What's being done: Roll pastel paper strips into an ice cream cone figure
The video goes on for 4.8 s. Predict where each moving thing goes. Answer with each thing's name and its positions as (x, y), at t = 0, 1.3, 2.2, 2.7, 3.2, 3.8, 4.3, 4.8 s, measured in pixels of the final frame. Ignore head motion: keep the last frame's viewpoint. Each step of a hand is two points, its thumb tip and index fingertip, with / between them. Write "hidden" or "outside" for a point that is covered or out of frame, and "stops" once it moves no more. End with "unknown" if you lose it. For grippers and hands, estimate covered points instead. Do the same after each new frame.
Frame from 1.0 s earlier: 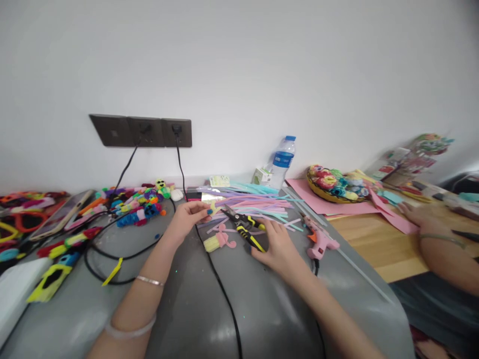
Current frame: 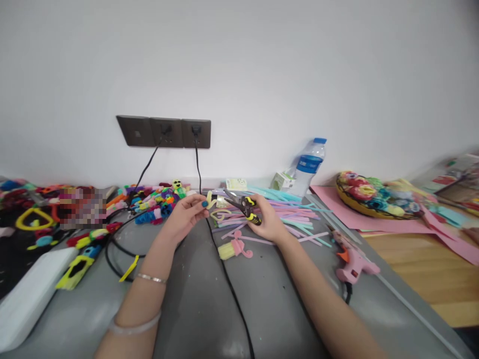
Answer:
black and yellow pliers: (244, 206) (236, 215) stops
small pale yellow pipe cleaner piece: (211, 204) (212, 211) stops
left hand: (207, 204)/(205, 202) (211, 214)/(209, 212) (210, 218)/(207, 217) stops
right hand: (247, 218)/(245, 202) (245, 227)/(237, 208) (240, 234)/(231, 212) (241, 233)/(231, 212) (240, 234)/(230, 212) (242, 233)/(231, 210) (240, 234)/(231, 213) (240, 233)/(231, 215)

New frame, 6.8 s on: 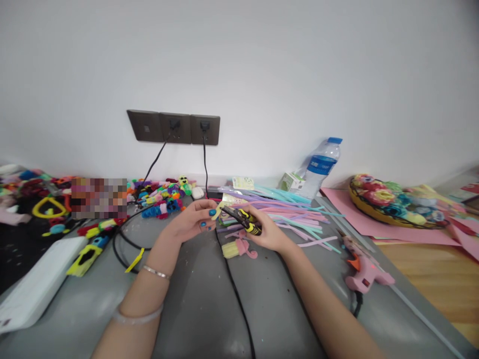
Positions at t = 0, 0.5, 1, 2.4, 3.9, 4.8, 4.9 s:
black and yellow pliers: (241, 218) (242, 218) (242, 217) (243, 197) stops
small pale yellow pipe cleaner piece: (218, 210) (218, 210) (218, 207) (224, 191) (227, 181) stops
left hand: (219, 213)/(212, 213) (218, 213)/(214, 211) (218, 212)/(215, 209) (223, 199)/(226, 200) (238, 223)/(243, 199) (231, 221)/(242, 199) (231, 220)/(241, 200)
right hand: (244, 233)/(236, 213) (247, 233)/(238, 216) (249, 230)/(240, 217) (243, 207)/(243, 201) stops

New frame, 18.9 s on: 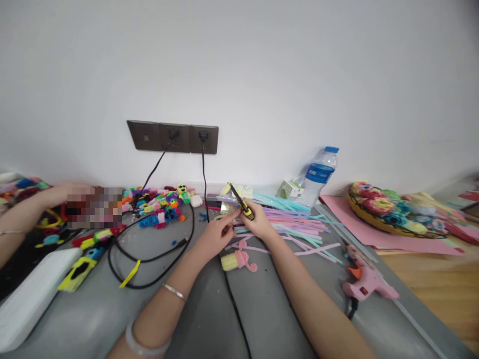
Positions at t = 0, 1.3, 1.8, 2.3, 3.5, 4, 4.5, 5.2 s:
small pale yellow pipe cleaner piece: (225, 188) (225, 189) (225, 188) (225, 189) (225, 189) (224, 190) (218, 198) (216, 199)
left hand: (231, 231)/(241, 210) (231, 231)/(240, 210) (231, 231)/(240, 210) (231, 231)/(240, 210) (232, 231)/(240, 210) (232, 231)/(241, 210) (208, 198)/(211, 204) (213, 204)/(210, 210)

